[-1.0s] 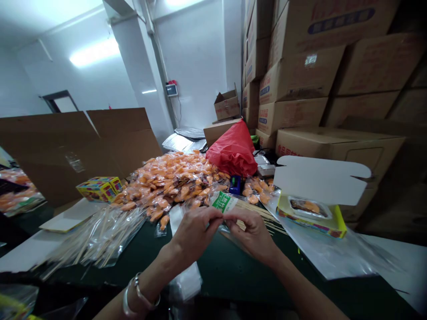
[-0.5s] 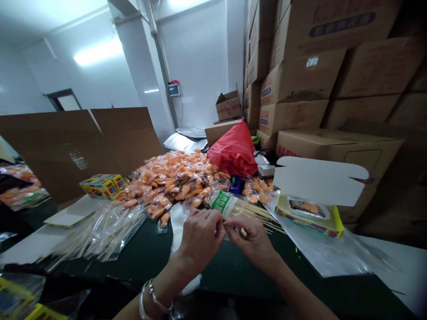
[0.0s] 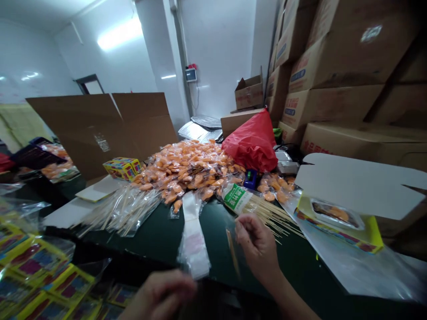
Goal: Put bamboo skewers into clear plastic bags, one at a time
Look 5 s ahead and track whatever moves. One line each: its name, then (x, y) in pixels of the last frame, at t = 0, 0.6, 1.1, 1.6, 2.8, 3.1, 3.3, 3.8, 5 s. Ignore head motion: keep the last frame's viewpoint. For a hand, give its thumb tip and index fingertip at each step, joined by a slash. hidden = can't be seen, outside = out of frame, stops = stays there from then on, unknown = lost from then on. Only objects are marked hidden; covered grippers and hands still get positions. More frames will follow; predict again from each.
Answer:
clear bag with bamboo skewers: (234, 253) (227, 278) hidden hidden hidden hidden hidden hidden hidden
small bunch of bamboo skewers: hidden hidden hidden (268, 220) (294, 249) (259, 242) (256, 238) (241, 231) (199, 238)
clear plastic bag: hidden hidden hidden hidden hidden hidden hidden (188, 245) (186, 255)
right hand: (239, 226)/(236, 229) (223, 244)/(219, 253) (261, 230)/(260, 233) (282, 229)/(281, 232) (303, 262)/(305, 270) (261, 241)/(258, 237) (253, 233)/(251, 237) (237, 231)/(235, 236) (202, 243)/(204, 254)

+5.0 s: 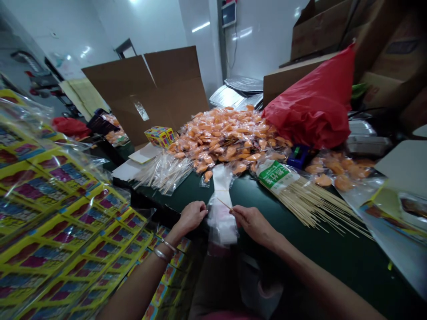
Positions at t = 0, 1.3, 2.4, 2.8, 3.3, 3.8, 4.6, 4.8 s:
small bunch of bamboo skewers: (229, 207) (220, 220) (224, 222) (220, 208) (218, 217) (216, 215) (222, 221) (221, 220)
clear plastic bag: (215, 218) (216, 227) (217, 228) (217, 221) (213, 224) (214, 226) (218, 229) (216, 230)
left hand: (206, 212)/(204, 214) (207, 218)/(209, 215) (216, 221)/(212, 215) (219, 220)/(215, 219) (202, 214)/(204, 204) (207, 209)/(205, 207) (211, 216)/(208, 205) (210, 216)/(210, 208)
right hand: (232, 212)/(233, 222) (227, 225)/(219, 225) (226, 224)/(220, 218) (224, 210)/(221, 207) (218, 218)/(214, 214) (214, 216)/(209, 214) (227, 227)/(221, 231) (229, 227)/(221, 230)

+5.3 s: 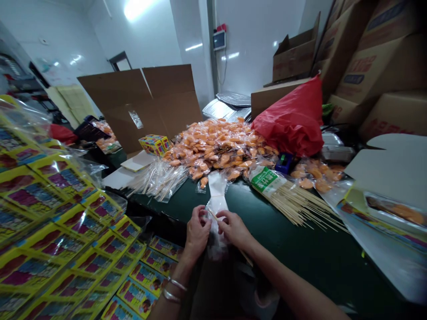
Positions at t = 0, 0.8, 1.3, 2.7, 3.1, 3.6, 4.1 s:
small bunch of bamboo skewers: (229, 234) (231, 218) (217, 201) (218, 205) (273, 248) (276, 226) (310, 259)
clear plastic bag: (215, 231) (221, 219) (216, 204) (218, 205) (272, 242) (276, 226) (313, 260)
left hand: (210, 220)/(206, 208) (222, 217)/(223, 220) (218, 215)/(218, 217) (217, 171)/(224, 163) (247, 162)/(245, 166) (269, 202)/(271, 210) (245, 261)/(255, 274)
right hand: (220, 224)/(215, 220) (238, 224)/(239, 213) (226, 182)/(217, 186) (219, 182)/(212, 170) (263, 192)/(257, 194) (277, 205)/(265, 212) (311, 215)/(297, 221)

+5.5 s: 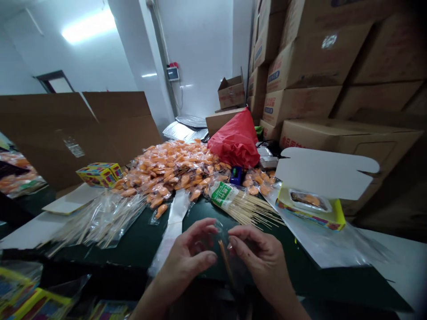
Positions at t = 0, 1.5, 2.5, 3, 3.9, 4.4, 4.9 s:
small bunch of bamboo skewers: hidden (239, 213) (245, 232) (224, 230) (202, 234) (198, 239) (199, 243)
clear plastic bag: hidden hidden hidden hidden (169, 251) (165, 263) (158, 274)
left hand: (216, 249)/(214, 222) (166, 198)/(167, 198) (253, 232)/(254, 233) (216, 249)/(221, 245) (166, 232)/(166, 238) (166, 235)/(162, 231) (145, 299)/(140, 294)
right hand: (231, 238)/(228, 240) (250, 220)/(251, 222) (270, 256)/(271, 272) (224, 232)/(221, 233) (205, 237)/(207, 248) (201, 241)/(203, 251) (201, 246)/(206, 255)

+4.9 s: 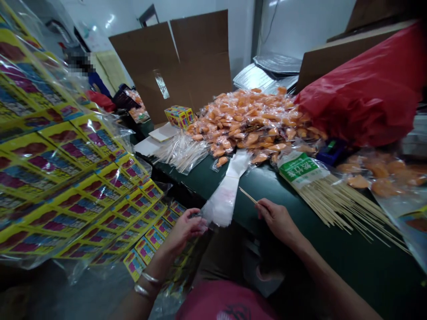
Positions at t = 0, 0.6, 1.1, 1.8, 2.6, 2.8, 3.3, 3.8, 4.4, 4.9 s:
small bunch of bamboo skewers: (255, 202) (255, 196) (276, 174) (233, 211) (222, 241) (223, 242) (222, 246) (234, 244) (279, 187) (281, 176)
clear plastic bag: (213, 206) (213, 207) (215, 205) (210, 213) (212, 213) (212, 214) (215, 220) (233, 248) (274, 183) (277, 174)
empty clear plastic bag: hidden hidden hidden hidden hidden hidden hidden hidden (288, 186) (290, 176)
left hand: (204, 217)/(199, 211) (205, 217)/(205, 219) (207, 216)/(206, 214) (203, 227)/(203, 222) (207, 225)/(210, 218) (205, 225)/(208, 217) (211, 230)/(211, 220) (228, 293)/(229, 299) (260, 187)/(254, 185) (271, 176)/(258, 175)
right hand: (257, 205)/(258, 215) (252, 201)/(248, 205) (277, 169)/(272, 175) (238, 213)/(242, 224) (228, 250)/(229, 264) (226, 248)/(223, 259) (215, 228)/(214, 235) (234, 292)/(239, 283) (275, 206)/(279, 208) (279, 175)/(273, 174)

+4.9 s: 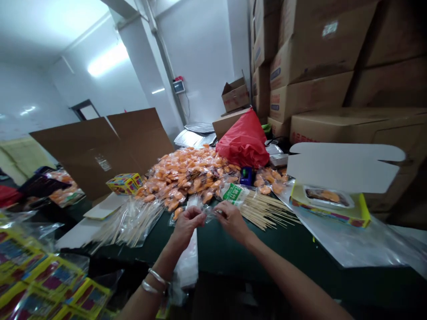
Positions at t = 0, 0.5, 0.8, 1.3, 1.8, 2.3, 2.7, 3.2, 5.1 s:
small bunch of bamboo skewers: (217, 212) (213, 216) (220, 221) (211, 220) (212, 217) (230, 237) (227, 253) (207, 248) (226, 255)
clear plastic bag: (213, 212) (214, 225) (219, 227) (207, 219) (212, 217) (230, 237) (226, 249) (207, 248) (225, 252)
empty clear plastic bag: (206, 213) (197, 242) (199, 249) stops
left hand: (207, 216)/(201, 218) (208, 265)/(205, 259) (205, 283)/(195, 268) (194, 227)/(183, 209) (209, 208)/(209, 195) (217, 218)/(223, 199) (213, 220)/(216, 203) (214, 225)/(214, 209) unknown
right hand: (216, 212)/(212, 212) (217, 224)/(209, 224) (222, 227)/(213, 226) (214, 216)/(213, 219) (216, 219)/(214, 199) (220, 219)/(216, 217) (214, 227)/(218, 222) (210, 232)/(217, 228) (215, 226)/(215, 237)

